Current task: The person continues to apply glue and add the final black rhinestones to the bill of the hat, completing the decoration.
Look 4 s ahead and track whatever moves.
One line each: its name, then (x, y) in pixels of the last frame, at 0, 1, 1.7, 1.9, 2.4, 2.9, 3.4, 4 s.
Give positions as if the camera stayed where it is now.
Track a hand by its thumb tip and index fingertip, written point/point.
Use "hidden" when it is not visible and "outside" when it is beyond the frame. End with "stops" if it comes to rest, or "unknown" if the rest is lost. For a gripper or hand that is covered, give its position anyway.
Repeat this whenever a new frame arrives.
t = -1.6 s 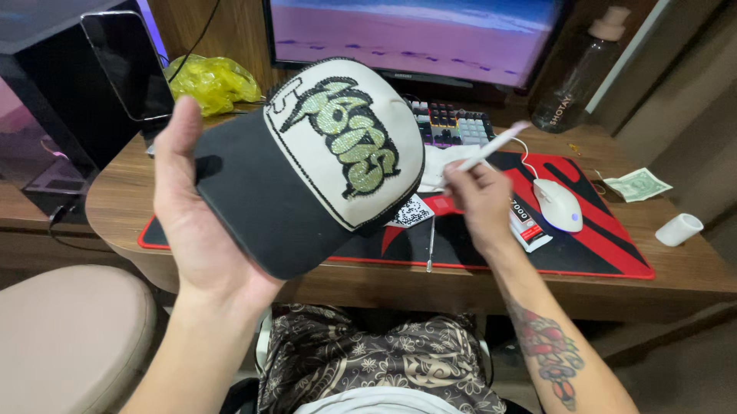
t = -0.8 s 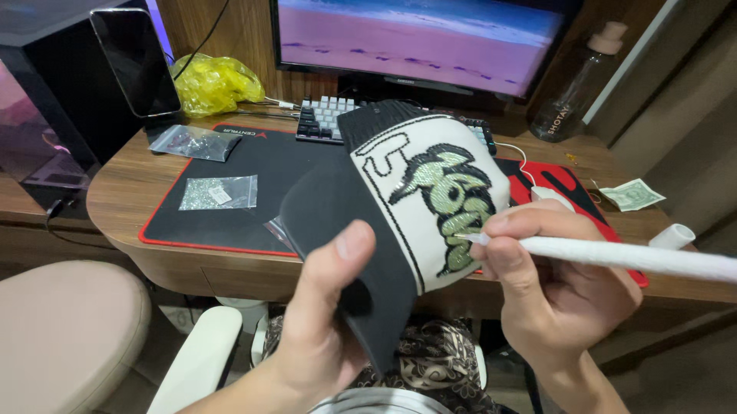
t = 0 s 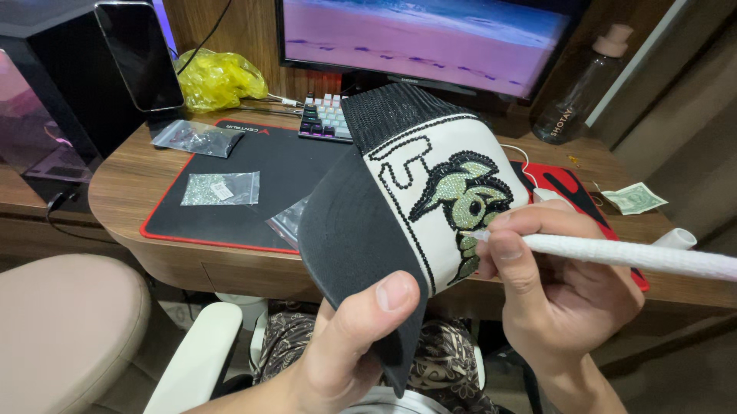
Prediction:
black and white rhinestone cap: (403, 213) (404, 212) (406, 212) (406, 214) (397, 209) (300, 148) (301, 148) (306, 149)
white rhinestone picker pen: (610, 252) (607, 249) (606, 245) (609, 245) (620, 225) (463, 170) (446, 180) (427, 180)
left hand: (408, 285)/(484, 234) (412, 284)/(478, 220) (412, 280)/(482, 222) (411, 280)/(470, 214) (369, 238)/(421, 189) (222, 134)/(274, 84) (232, 130)/(285, 80) (240, 129)/(293, 80)
right hand: (506, 228)/(510, 230) (496, 228)/(493, 235) (496, 224)/(494, 235) (501, 226)/(500, 230) (524, 212)/(521, 215) (429, 182)/(428, 187) (417, 196)/(417, 199) (403, 200)/(405, 206)

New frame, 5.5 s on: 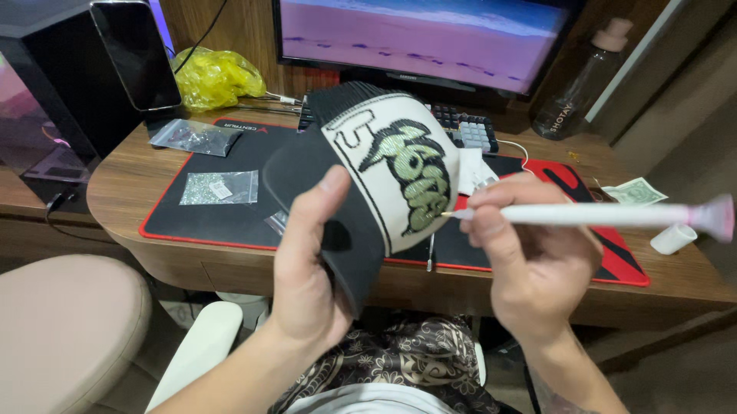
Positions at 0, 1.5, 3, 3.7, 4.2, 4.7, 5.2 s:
black and white rhinestone cap: (363, 190) (391, 210) stops
white rhinestone picker pen: (590, 215) (598, 299) (598, 299) (598, 305) (596, 297) (585, 317) (554, 320)
left hand: (335, 176)/(383, 143) (386, 276)/(470, 213) (381, 264)/(449, 196) (381, 264)/(453, 194) (382, 263)/(449, 194) (379, 258)/(437, 189) (375, 251)/(440, 197)
right hand: (484, 207)/(483, 203) (489, 250)/(487, 241) (484, 246)/(485, 241) (478, 245)/(478, 242) (479, 242)/(478, 238) (469, 245)/(472, 237) (466, 251)/(463, 238)

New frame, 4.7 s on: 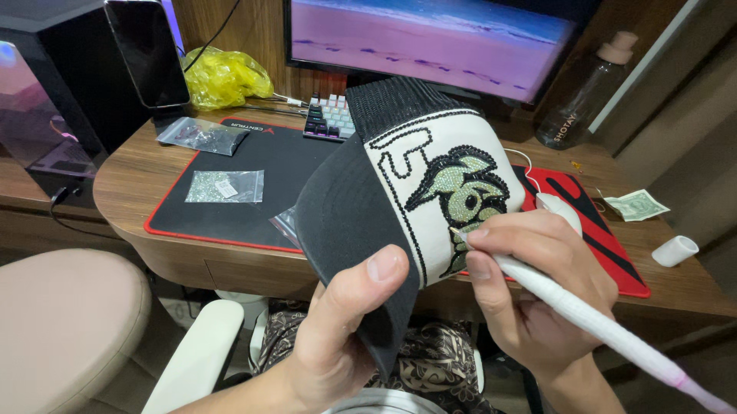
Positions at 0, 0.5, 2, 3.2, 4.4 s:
black and white rhinestone cap: (403, 209) (400, 207) (416, 208) (419, 209) (428, 213)
white rhinestone picker pen: (593, 321) (563, 323) (553, 361) (554, 356) (601, 354)
left hand: (393, 256)/(451, 190) (389, 249)/(453, 198) (439, 276)/(470, 223) (441, 282)/(473, 226) (455, 293)/(467, 305)
right hand: (478, 247)/(481, 239) (475, 253)/(472, 240) (492, 332)/(507, 302) (488, 322)/(506, 298) (500, 338)/(506, 301)

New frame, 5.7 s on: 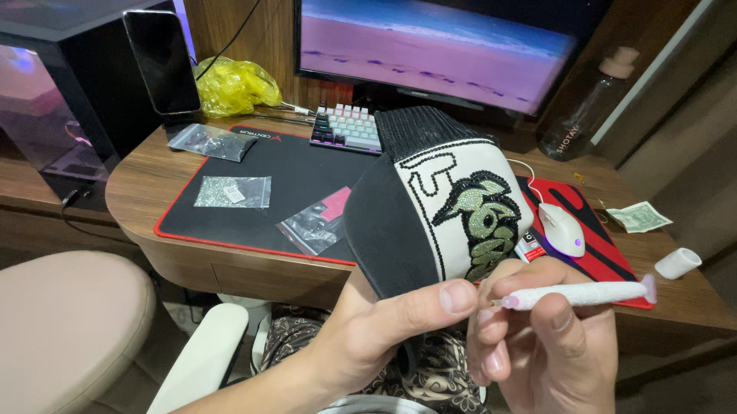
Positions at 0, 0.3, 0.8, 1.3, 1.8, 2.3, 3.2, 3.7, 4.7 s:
black and white rhinestone cap: (432, 219) (432, 220) (427, 217) (426, 216) (378, 197) (280, 135) (302, 147) (305, 149) (311, 155)
white rhinestone picker pen: (572, 296) (575, 297) (608, 324) (604, 318) (653, 279) (491, 187) (458, 182) (440, 187) (446, 187)
left hand: (466, 295)/(495, 255) (475, 304)/(492, 284) (464, 289)/(484, 214) (461, 287)/(485, 225) (364, 207)/(402, 175) (197, 134)/(239, 74) (242, 136)/(277, 84) (254, 136)/(294, 92) (265, 140)/(300, 98)
right hand: (555, 302)/(502, 291) (540, 309)/(497, 295) (546, 328)/(529, 291) (555, 329)/(546, 293) (589, 271)/(583, 241) (447, 189)/(446, 185) (429, 199)/(426, 202) (411, 208)/(411, 211) (418, 204)/(414, 205)

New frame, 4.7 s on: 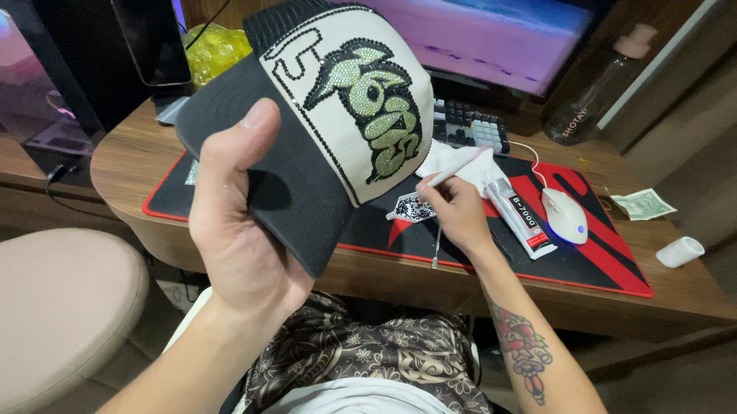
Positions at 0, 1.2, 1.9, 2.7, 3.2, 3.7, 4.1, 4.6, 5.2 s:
black and white rhinestone cap: (313, 131) (403, 192) (401, 190) (402, 190) (401, 191) (400, 195) (401, 186) (313, 122) (315, 128)
white rhinestone picker pen: (451, 170) (608, 241) (602, 247) (598, 249) (595, 249) (618, 224) (674, 183) (516, 166) (453, 177)
left hand: (261, 112)/(301, 64) (406, 220)/(440, 161) (407, 233)/(436, 167) (409, 237)/(435, 168) (408, 233)/(434, 169) (388, 204)/(459, 175) (353, 170)/(401, 133) (232, 111)/(281, 60) (243, 111)/(284, 66)
right hand: (421, 187)/(417, 189) (493, 216)/(493, 209) (483, 216)/(488, 213) (479, 215)/(485, 211) (478, 215)/(482, 212) (516, 209)/(513, 201) (614, 166)/(600, 172) (469, 169)/(466, 171) (423, 195)/(421, 200)

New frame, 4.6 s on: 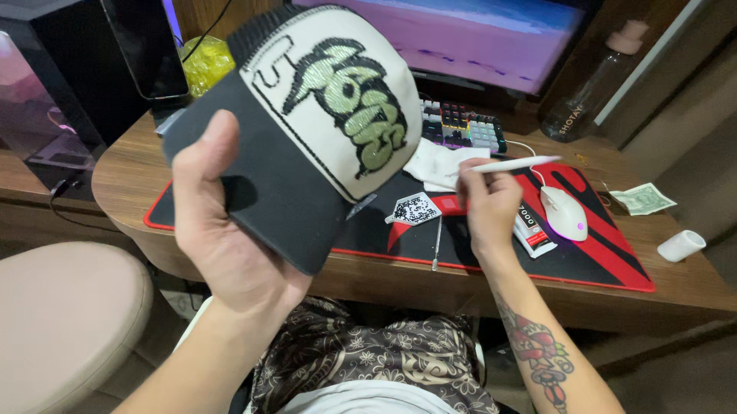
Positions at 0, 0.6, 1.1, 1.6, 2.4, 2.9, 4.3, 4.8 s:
black and white rhinestone cap: (299, 131) (302, 137) (311, 140) (311, 141) (390, 202) stops
white rhinestone picker pen: (510, 164) (449, 178) (446, 179) (464, 173) (596, 278) (590, 287) stops
left hand: (218, 123)/(266, 71) (229, 123)/(270, 77) (247, 126)/(288, 81) (248, 129)/(283, 81) (363, 215)/(420, 166) (368, 232)/(421, 168) (379, 239)/(446, 198) (381, 239)/(456, 200)
right hand: (464, 170)/(461, 171) (419, 197)/(418, 201) (417, 198)/(417, 207) (428, 192)/(425, 195) (479, 233)/(484, 226) (473, 234)/(479, 226) (469, 239)/(474, 233) (477, 240)/(480, 232)

